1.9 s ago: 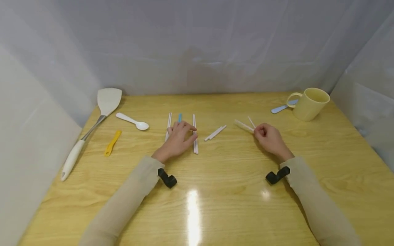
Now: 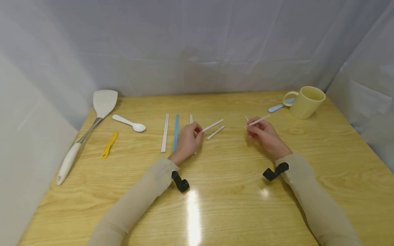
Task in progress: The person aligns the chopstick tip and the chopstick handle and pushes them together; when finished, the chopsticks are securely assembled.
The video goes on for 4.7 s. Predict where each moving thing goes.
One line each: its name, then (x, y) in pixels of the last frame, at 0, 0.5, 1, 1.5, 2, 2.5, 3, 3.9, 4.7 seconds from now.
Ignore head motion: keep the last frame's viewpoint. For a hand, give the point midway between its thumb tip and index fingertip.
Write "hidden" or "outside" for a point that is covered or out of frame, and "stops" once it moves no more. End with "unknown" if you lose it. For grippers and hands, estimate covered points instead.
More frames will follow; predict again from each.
pale pink chopstick tip: (257, 121) (254, 119) (253, 119) (252, 121) (251, 122) (248, 121) (238, 116) (214, 120) (211, 126)
pale pink chopstick handle: (212, 126) (221, 130) (227, 131) (226, 134) (226, 135) (225, 136) (229, 140) (215, 147) (211, 147)
left hand: (199, 131) (206, 136) (209, 139) (210, 140) (210, 141) (210, 142) (221, 144) (213, 141) (210, 143)
right hand: (241, 126) (237, 121) (235, 123) (235, 126) (235, 126) (233, 127) (227, 125) (208, 127) (225, 126)

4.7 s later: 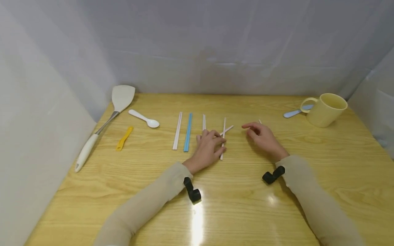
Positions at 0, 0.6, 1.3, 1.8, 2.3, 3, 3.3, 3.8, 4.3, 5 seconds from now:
pale pink chopstick tip: (260, 122) (260, 122) (260, 122) (260, 122) (268, 130) (268, 127) (265, 126) (267, 120) (268, 118) (273, 120)
pale pink chopstick handle: (227, 131) (226, 134) (236, 138) (238, 136) (238, 136) (238, 136) (238, 136) (243, 138) stops
left hand: (221, 144) (221, 144) (218, 142) (216, 139) (214, 137) (223, 139) (227, 142) (229, 140) stops
right hand: (237, 128) (225, 131) (234, 133) (262, 134) (262, 133) (257, 129) (257, 128) (260, 125) (257, 121) (254, 118)

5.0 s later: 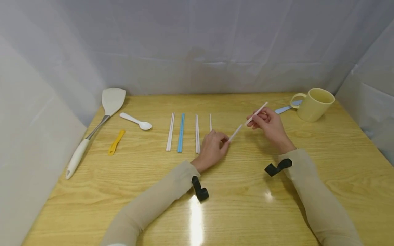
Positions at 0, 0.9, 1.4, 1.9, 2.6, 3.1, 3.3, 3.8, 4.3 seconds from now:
pale pink chopstick tip: (256, 113) (257, 113) (254, 114) (245, 117) (230, 120) (218, 119) (217, 121) (215, 124) (213, 123)
pale pink chopstick handle: (235, 133) (238, 133) (238, 134) (238, 144) (232, 147) (222, 143) (221, 143) (218, 143) (215, 143)
left hand: (224, 140) (225, 142) (225, 143) (230, 143) (229, 140) (219, 136) (217, 137) (214, 137) (211, 135)
right hand: (245, 116) (245, 117) (243, 120) (236, 122) (231, 124) (233, 125) (233, 125) (236, 125) (240, 122)

